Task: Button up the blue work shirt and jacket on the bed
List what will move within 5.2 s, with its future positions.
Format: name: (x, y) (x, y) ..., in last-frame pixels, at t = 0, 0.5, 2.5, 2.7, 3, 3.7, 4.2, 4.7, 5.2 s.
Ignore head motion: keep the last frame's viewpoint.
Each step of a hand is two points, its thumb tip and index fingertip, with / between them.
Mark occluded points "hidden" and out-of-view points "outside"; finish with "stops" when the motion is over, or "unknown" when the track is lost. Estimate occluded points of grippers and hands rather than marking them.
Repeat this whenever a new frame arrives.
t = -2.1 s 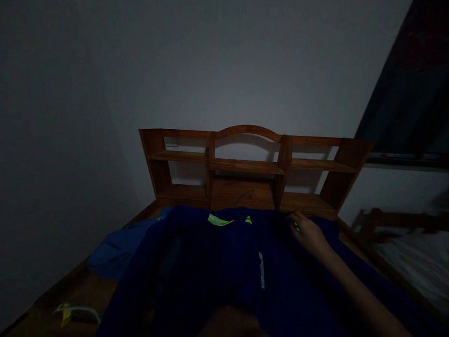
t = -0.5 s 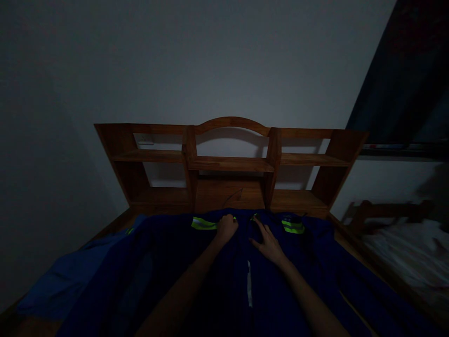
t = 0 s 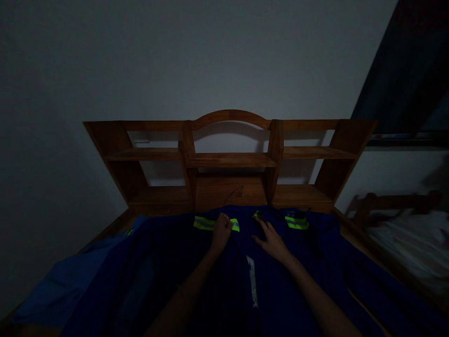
dark blue work jacket with reflective stripes: (243, 270) (245, 273) (240, 279) (242, 281) (245, 280) (254, 271) (254, 268) (250, 269) (250, 275)
left hand: (231, 222)/(230, 222) (245, 234)/(240, 226) (249, 228)/(251, 225) (250, 233)/(250, 223) (243, 232)/(252, 231) (250, 233)/(253, 231) stops
right hand: (256, 236)/(256, 218) (256, 236)/(252, 228) unknown

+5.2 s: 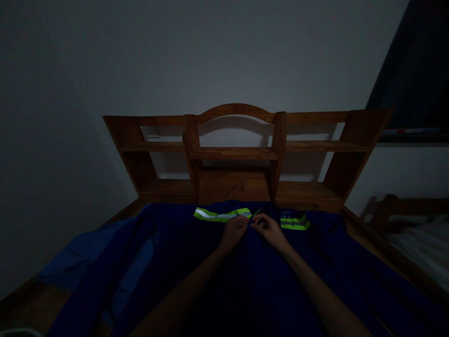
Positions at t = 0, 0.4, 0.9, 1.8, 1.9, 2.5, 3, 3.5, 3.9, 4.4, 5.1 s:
dark blue work jacket with reflective stripes: (246, 265) (246, 269) (248, 269) (248, 272) stops
left hand: (249, 224)/(251, 223) (248, 224)/(250, 222) (250, 224)/(251, 222) (251, 224)/(248, 225) (251, 225)/(248, 226) (251, 224)/(248, 224) (249, 225)/(248, 224) (252, 225)/(249, 221) (253, 222)/(252, 232) (250, 226)/(249, 231) (254, 225)/(251, 226)

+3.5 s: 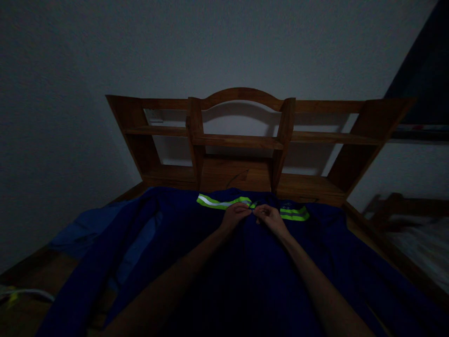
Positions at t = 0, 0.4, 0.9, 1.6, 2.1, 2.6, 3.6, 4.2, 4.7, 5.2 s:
dark blue work jacket with reflective stripes: (246, 256) (246, 256) (246, 256) (246, 257) (244, 252) (245, 246) (246, 235) (246, 242) (247, 244) (246, 247)
left hand: (252, 212)/(249, 208) (253, 209)/(251, 219) (249, 213)/(248, 217) (253, 213)/(251, 214) (233, 209)/(226, 193) (200, 194)/(201, 190) (245, 219)/(246, 220) (247, 221)/(246, 220) (248, 217)/(248, 218) (251, 220)/(247, 220)
right hand: (254, 211)/(255, 211) (255, 210)/(255, 211) (254, 210)/(253, 212) (256, 209)/(255, 212) (305, 215)/(308, 201) (328, 202)/(327, 195) (256, 221)/(252, 224) (258, 224)/(249, 221) (254, 219)/(253, 218) (253, 224)/(252, 222)

